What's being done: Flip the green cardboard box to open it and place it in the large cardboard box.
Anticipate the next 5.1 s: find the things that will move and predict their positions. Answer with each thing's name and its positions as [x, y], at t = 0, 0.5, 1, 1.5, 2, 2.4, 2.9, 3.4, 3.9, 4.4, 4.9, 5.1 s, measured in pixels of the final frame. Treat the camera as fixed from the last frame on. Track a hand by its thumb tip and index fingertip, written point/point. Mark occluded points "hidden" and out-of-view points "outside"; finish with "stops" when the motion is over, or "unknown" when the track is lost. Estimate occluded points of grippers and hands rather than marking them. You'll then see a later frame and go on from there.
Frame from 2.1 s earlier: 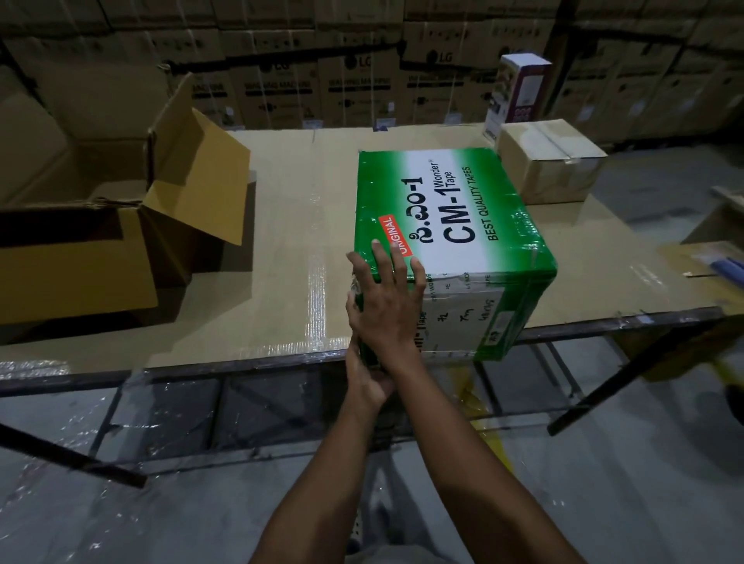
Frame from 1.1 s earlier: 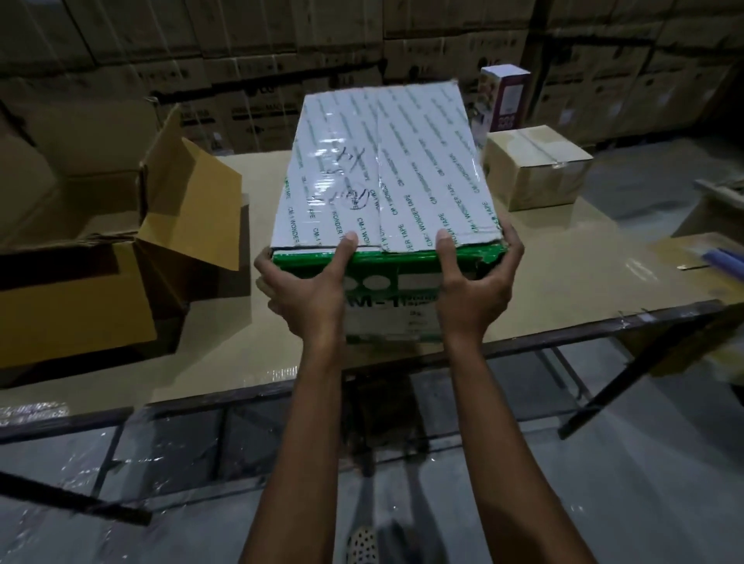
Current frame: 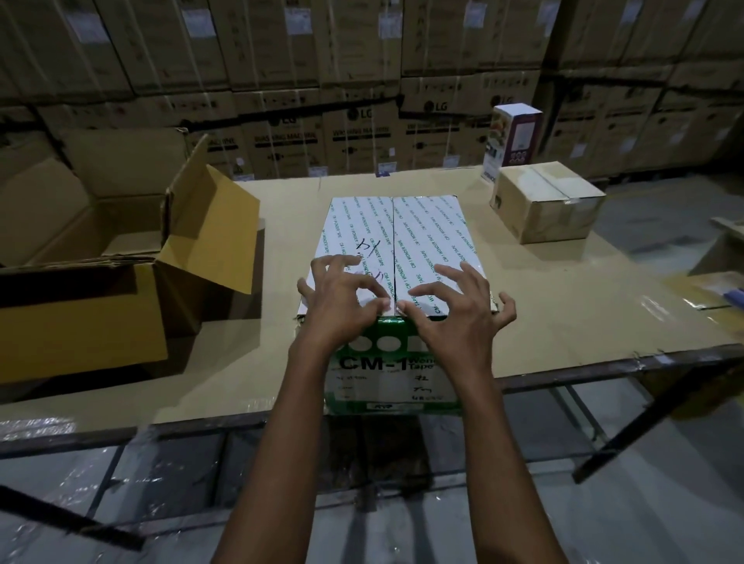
green cardboard box: [393, 300] [397, 294] [398, 298] [395, 295] [394, 296] [394, 302] [392, 299] [393, 299] [400, 306] [405, 309] [392, 311] [395, 312]
left hand: [393, 300]/[386, 296] [395, 266]/[410, 257] [412, 295]/[407, 280] [393, 291]/[387, 284] [337, 253]/[330, 248] [214, 295]/[215, 299] [337, 249]/[321, 257] [358, 263]/[360, 272] [325, 307]/[329, 315] [378, 320]/[377, 312] [372, 246]/[366, 208] [361, 272]/[373, 203]
right hand: [402, 300]/[414, 297] [409, 297]/[434, 272] [556, 310]/[533, 329] [422, 221]/[420, 270] [336, 213]/[349, 204] [220, 273]/[222, 271] [339, 236]/[343, 229] [407, 265]/[410, 267] [499, 307]/[473, 308] [455, 315]/[442, 303] [415, 253]/[409, 219] [428, 254]/[406, 205]

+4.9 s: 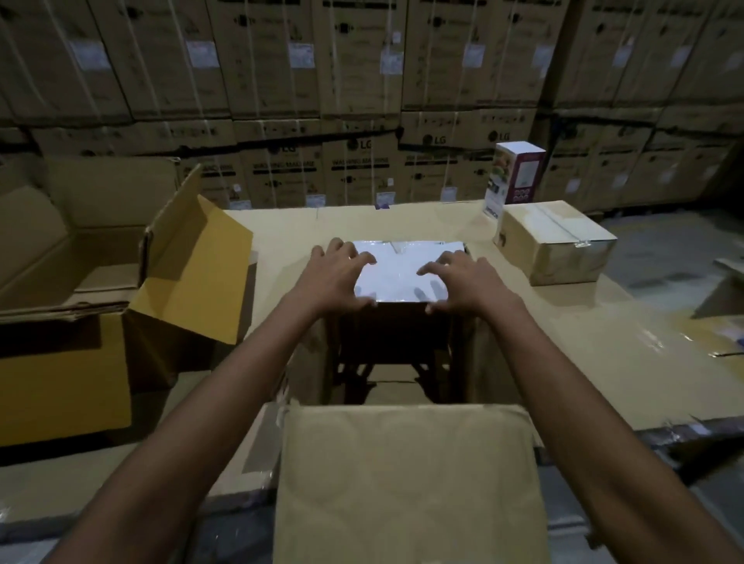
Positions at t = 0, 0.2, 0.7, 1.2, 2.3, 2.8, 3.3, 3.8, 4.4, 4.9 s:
green cardboard box: [398, 378] [400, 375] [399, 364] [394, 347] [414, 346] [403, 359] [405, 363] [226, 257] outside outside
left hand: [376, 302]/[370, 258] [361, 326]/[377, 250] [366, 247]/[367, 214] [363, 230]/[322, 186] [365, 420]/[336, 337] [369, 456]/[329, 417] [370, 464]/[313, 400] [181, 357]/[122, 297] outside outside
right hand: [425, 310]/[417, 269] [438, 308]/[413, 253] [455, 258]/[447, 232] [432, 251]/[431, 209] [468, 444]/[478, 339] [440, 453]/[498, 355] [446, 450]/[490, 394] [291, 336]/[359, 263] [95, 182]/[92, 77] outside

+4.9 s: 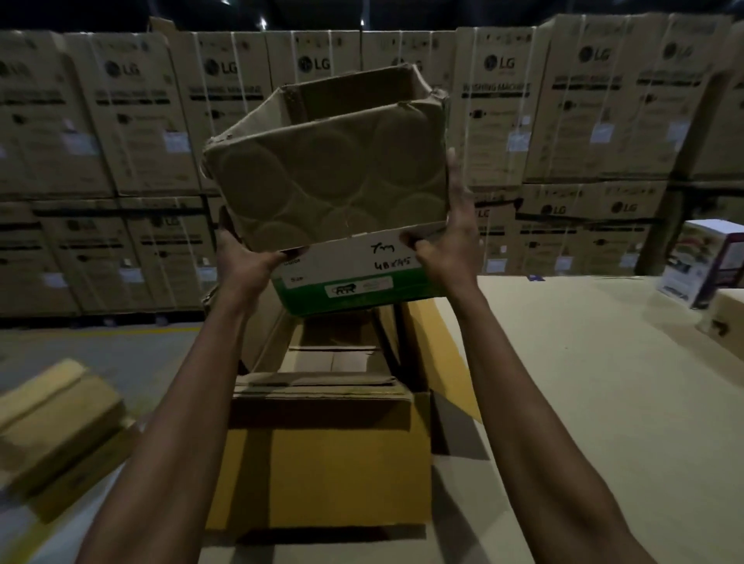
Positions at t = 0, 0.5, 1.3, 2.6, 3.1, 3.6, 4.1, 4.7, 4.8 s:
green cardboard box: [337, 192] [280, 195] [326, 279] [308, 283] [320, 296] [328, 293] [315, 303] stops
left hand: [305, 244]/[247, 224] [221, 233]/[171, 176] [290, 322]/[252, 281] [266, 309]/[239, 303] [261, 305]/[256, 306] [227, 286]/[226, 279] [251, 320]/[240, 313] [220, 316]/[240, 329] [237, 316]/[245, 324]
right hand: [411, 234]/[459, 156] [323, 256]/[376, 206] [357, 328]/[393, 287] [387, 289]/[387, 280] [358, 302]/[356, 302] [378, 308]/[377, 309] [377, 307]/[387, 306] [434, 316]/[389, 330] [435, 322]/[396, 336]

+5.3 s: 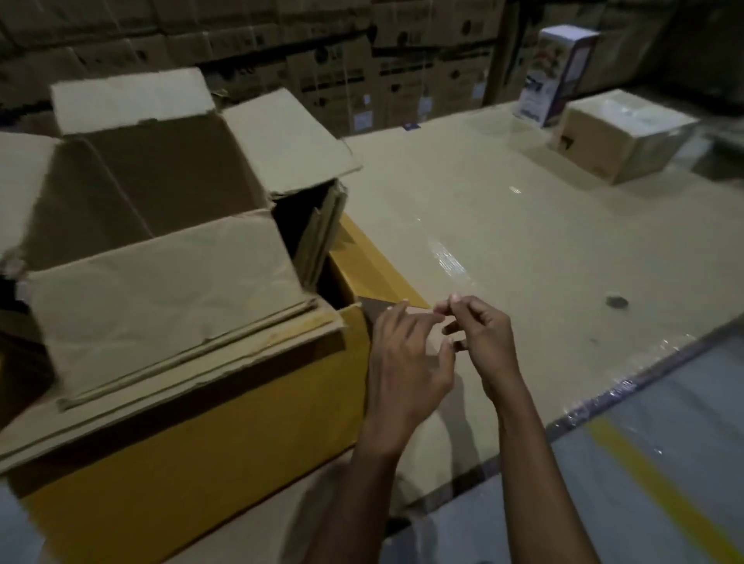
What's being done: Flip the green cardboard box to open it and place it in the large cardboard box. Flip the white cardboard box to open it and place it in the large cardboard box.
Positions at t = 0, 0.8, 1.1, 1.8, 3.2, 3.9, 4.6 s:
small white-topped cardboard box: [622, 135] [622, 135] [622, 135] [622, 135] [609, 150] [570, 204] [575, 203]
left hand: [447, 340]/[440, 318] [604, 323]/[599, 309] [622, 264]/[615, 255] [660, 202]/[655, 199] [632, 155]/[615, 172] [588, 228]/[582, 244] [583, 257]/[579, 257]
right hand: [454, 297]/[438, 311] [678, 323]/[663, 324] [673, 277]/[663, 281] [691, 191]/[680, 193] [665, 149]/[669, 141] [643, 209]/[642, 195] [631, 222]/[624, 208]

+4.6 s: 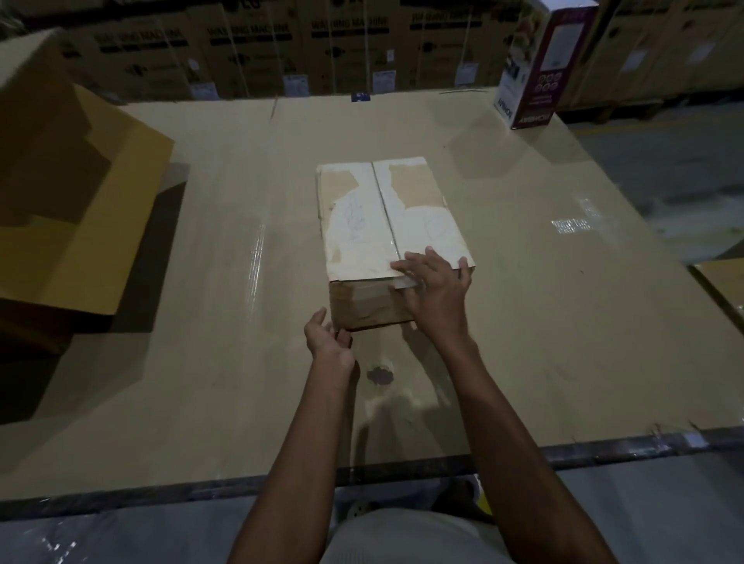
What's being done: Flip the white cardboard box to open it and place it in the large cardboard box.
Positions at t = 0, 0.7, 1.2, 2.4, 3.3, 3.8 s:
small white-topped cardboard box: [391, 238] [408, 226] [442, 203] [443, 241] [410, 249] [439, 246]
left hand: [329, 309]/[337, 308] [347, 283]/[386, 291] [399, 209]/[398, 232] [456, 269]/[416, 255] [321, 277]/[312, 291] [370, 256]/[369, 242]
right hand: [401, 284]/[397, 264] [434, 266]/[434, 247] [470, 274]/[476, 269] [503, 268]/[507, 276] [434, 291]/[452, 273] [571, 227]/[571, 229]

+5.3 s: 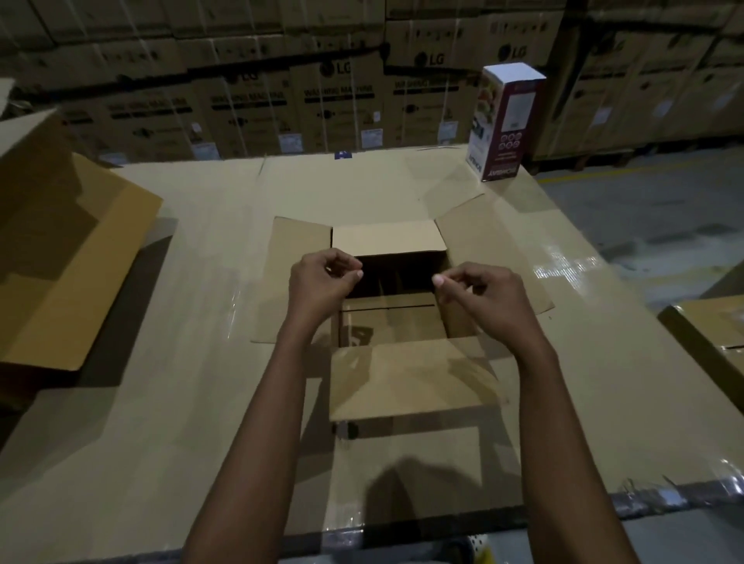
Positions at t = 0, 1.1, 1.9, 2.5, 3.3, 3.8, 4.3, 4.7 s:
small white-topped cardboard box: [395, 312] [389, 312] [383, 302] [259, 243] outside outside outside outside
left hand: [360, 272]/[359, 268] [351, 230]/[346, 215] [351, 370]/[342, 350] [215, 316]/[189, 288] outside outside outside outside
right hand: [436, 279]/[436, 281] [388, 251]/[394, 215] [420, 376]/[449, 347] [306, 311]/[340, 272] outside outside outside outside

